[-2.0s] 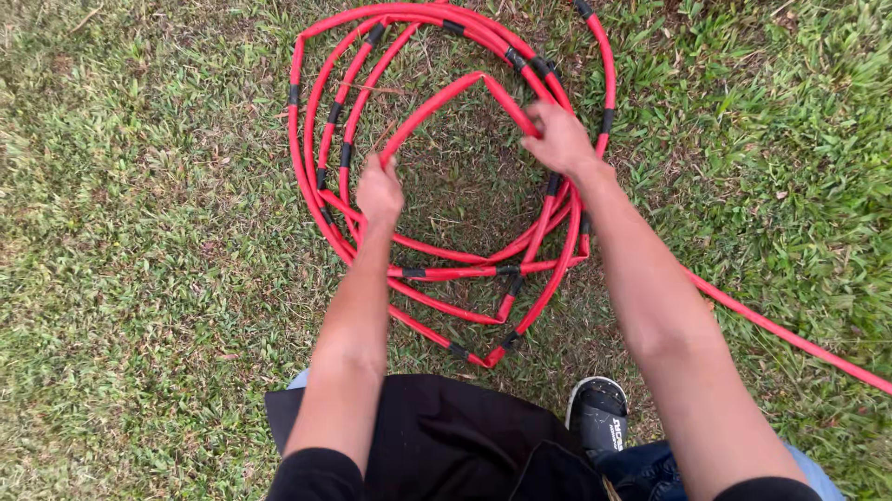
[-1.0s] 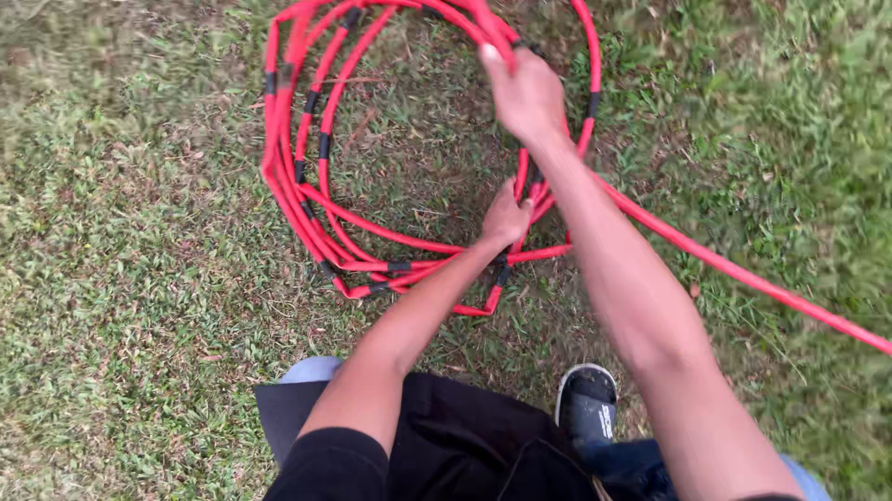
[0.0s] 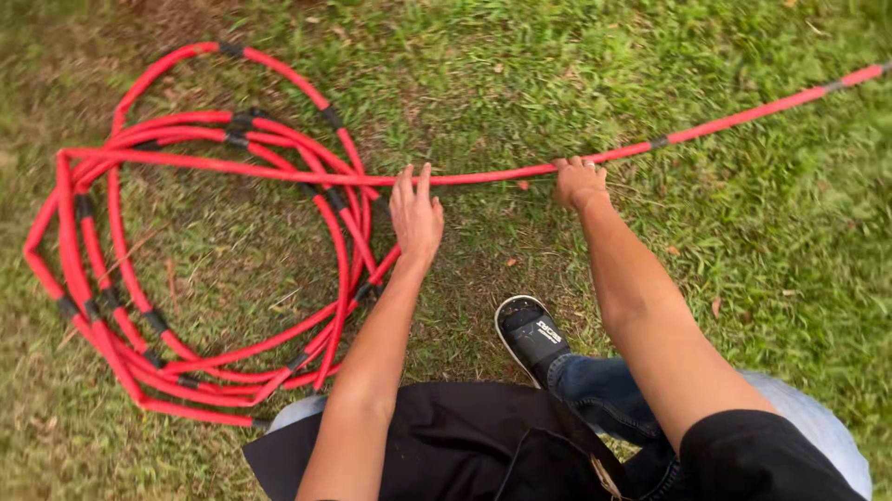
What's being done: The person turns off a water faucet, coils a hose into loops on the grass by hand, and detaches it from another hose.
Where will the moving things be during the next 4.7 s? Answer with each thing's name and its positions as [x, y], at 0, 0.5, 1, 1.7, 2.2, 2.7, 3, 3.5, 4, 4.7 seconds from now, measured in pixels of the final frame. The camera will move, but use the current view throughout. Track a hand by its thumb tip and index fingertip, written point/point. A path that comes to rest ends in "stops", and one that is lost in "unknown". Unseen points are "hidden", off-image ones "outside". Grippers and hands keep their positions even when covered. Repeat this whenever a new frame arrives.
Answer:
red hose with black tape patches: [323, 188] [335, 185] [309, 176] [297, 176] [260, 151] [286, 139] [256, 150] [265, 125] [281, 109] [257, 107]
left hand: [435, 201]/[424, 166] [452, 205]/[443, 170] [463, 193]/[437, 172] [289, 276]/[301, 269] [141, 226]/[133, 222] [167, 216]/[170, 208] [178, 286]/[185, 284] [167, 310]/[187, 311] [159, 301]/[177, 300] [166, 296]/[177, 295]
right hand: [554, 193]/[558, 164] [582, 188]/[605, 182] [497, 220]/[532, 194] [182, 318]/[169, 302] [317, 218]/[318, 210] [400, 119]/[428, 109] [192, 128]/[222, 119] [166, 160]/[118, 130] [372, 125]/[399, 121] [155, 104]/[175, 99]

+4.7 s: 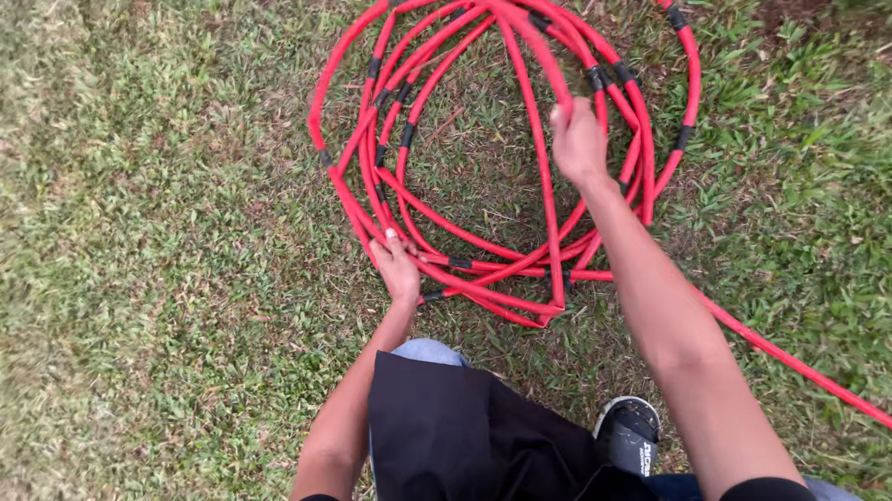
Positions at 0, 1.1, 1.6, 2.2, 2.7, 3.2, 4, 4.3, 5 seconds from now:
red hose with black tape patches: [627, 167] [625, 171] [638, 186] [677, 235] [668, 268] [709, 253] [679, 196] [690, 199] [692, 177]
left hand: [391, 236]/[396, 240] [410, 229]/[373, 210] [589, 239]/[600, 194] [694, 315]/[739, 263] [701, 301]/[712, 260] [673, 343]/[673, 325] [506, 254]/[513, 268] [511, 254]/[518, 271] [512, 275]/[521, 286]
right hand: [557, 105]/[566, 107] [656, 189]/[679, 191] [727, 326]/[748, 330] [840, 393]/[854, 420] [840, 409]/[854, 408] [686, 351]/[705, 336] [714, 319]/[723, 309] [781, 322]/[794, 326] [506, 179]/[510, 120]

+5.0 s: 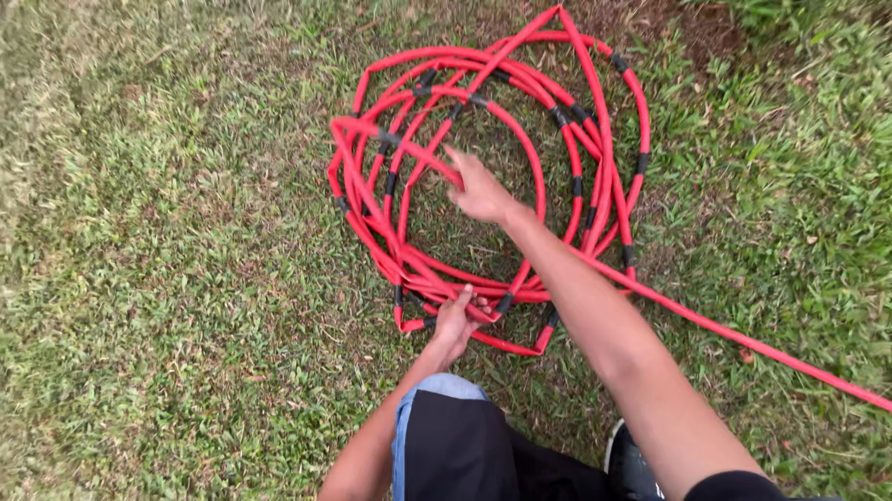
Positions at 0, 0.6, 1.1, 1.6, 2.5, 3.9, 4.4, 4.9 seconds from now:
red hose with black tape patches: [602, 188] [611, 196] [597, 185] [599, 180] [591, 191] [598, 213] [587, 212] [599, 196]
left hand: [467, 290]/[475, 299] [436, 290]/[439, 298] [429, 293]/[433, 300] [402, 282]/[404, 284] [459, 272]/[459, 276] [537, 328]/[539, 309] [544, 303]/[550, 286] [555, 246]/[563, 253]
right hand: [451, 196]/[450, 148] [600, 247]/[621, 247] [441, 153]/[458, 151] [486, 229]/[537, 184] [627, 208]/[648, 210] [691, 275]/[703, 300] [541, 225]/[534, 248] [552, 229]/[563, 227]

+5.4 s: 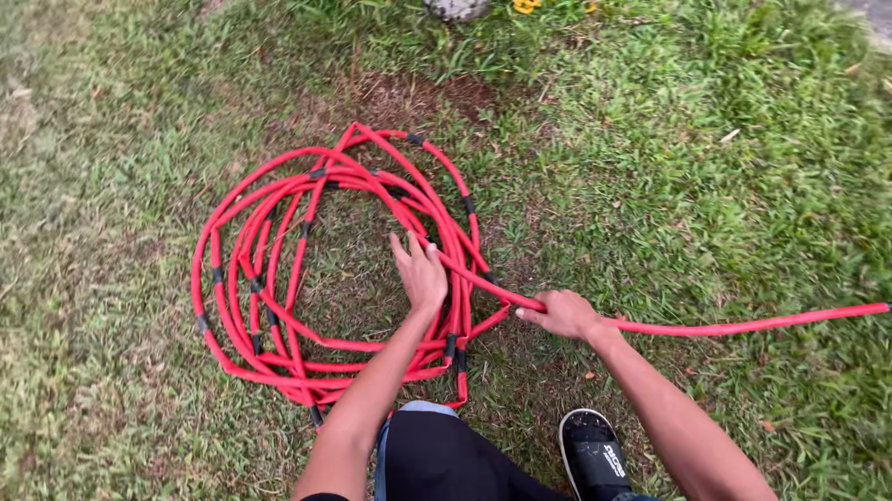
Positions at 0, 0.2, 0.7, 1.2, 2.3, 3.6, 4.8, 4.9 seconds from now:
red hose with black tape patches: [446, 250] [459, 256] [465, 245] [462, 205] [450, 206] [448, 218] [426, 200] [430, 202]
left hand: [433, 247]/[398, 231] [446, 277]/[438, 237] [479, 287]/[450, 259] [403, 321]/[416, 319] [340, 337]/[361, 338] [391, 316]/[373, 307] [384, 309]/[374, 295] [382, 322]/[370, 322]
right hand: [520, 317]/[539, 317] [533, 319]/[549, 314] [490, 356]/[507, 348] [325, 365]/[331, 338] [491, 246]/[516, 252] [527, 257]/[551, 257] [420, 243]/[428, 231] [438, 213]/[447, 203]

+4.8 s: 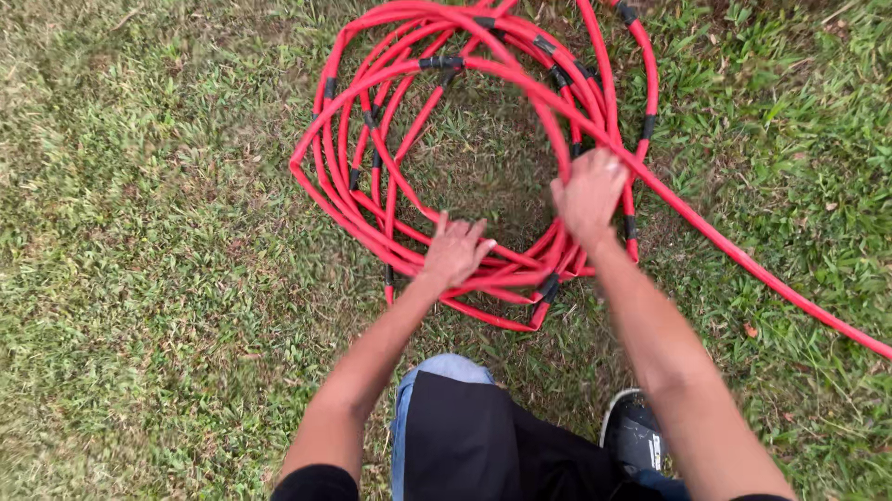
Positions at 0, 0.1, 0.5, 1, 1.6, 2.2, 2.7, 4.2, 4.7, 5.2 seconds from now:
red hose with black tape patches: [596, 132] [599, 136] [592, 156] [587, 169] [588, 218] [640, 234] [646, 197] [612, 158] [606, 162] [591, 158]
left hand: [493, 237]/[485, 215] [484, 248]/[469, 240] [487, 299]/[469, 239] [535, 311]/[523, 249] [637, 291]/[624, 242] [723, 279]/[733, 242] [682, 193]/[687, 205] [442, 224]/[442, 225] [434, 233]/[433, 236] [447, 264]/[440, 263]
right hand: [560, 179]/[576, 169] [599, 153]/[615, 145] [594, 191]/[643, 170] [648, 198]/[654, 205] [767, 317]/[791, 326] [735, 278]/[747, 262] [773, 345]/[773, 333] [688, 230]/[720, 218] [645, 165]/[671, 185] [471, 153]/[477, 94]

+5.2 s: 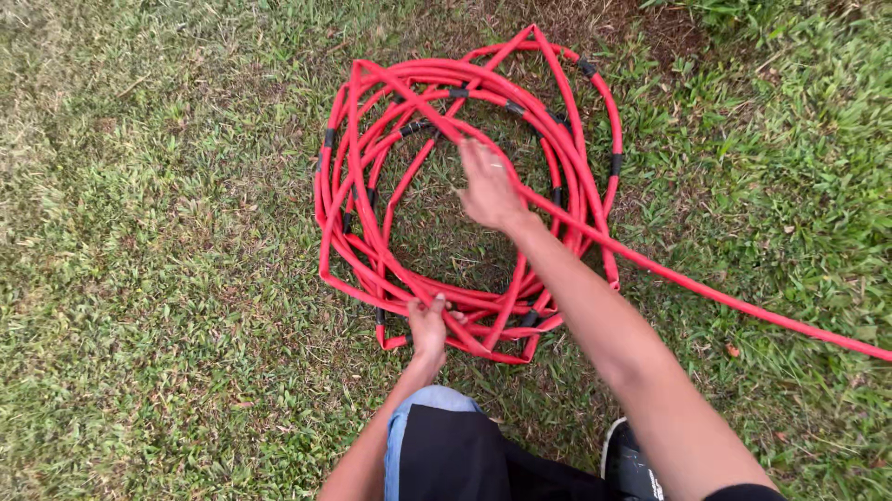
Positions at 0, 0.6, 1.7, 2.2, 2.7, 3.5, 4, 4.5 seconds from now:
red hose with black tape patches: [574, 195] [565, 176] [568, 166] [584, 172] [574, 194] [544, 285] [585, 313] [593, 282]
left hand: [439, 296]/[433, 296] [378, 271]/[374, 276] [387, 270]/[362, 262] [434, 280]/[409, 274] [445, 272]/[410, 248] [584, 343]/[593, 333] [617, 344]/[610, 318] [612, 362]/[620, 351]
right hand: [460, 191]/[465, 137] [586, 204]/[609, 209] [524, 186]/[542, 175] [586, 199]/[609, 196] [585, 226]/[604, 217] [666, 409]/[698, 396] [769, 372]/[808, 400] [531, 331]/[558, 345]

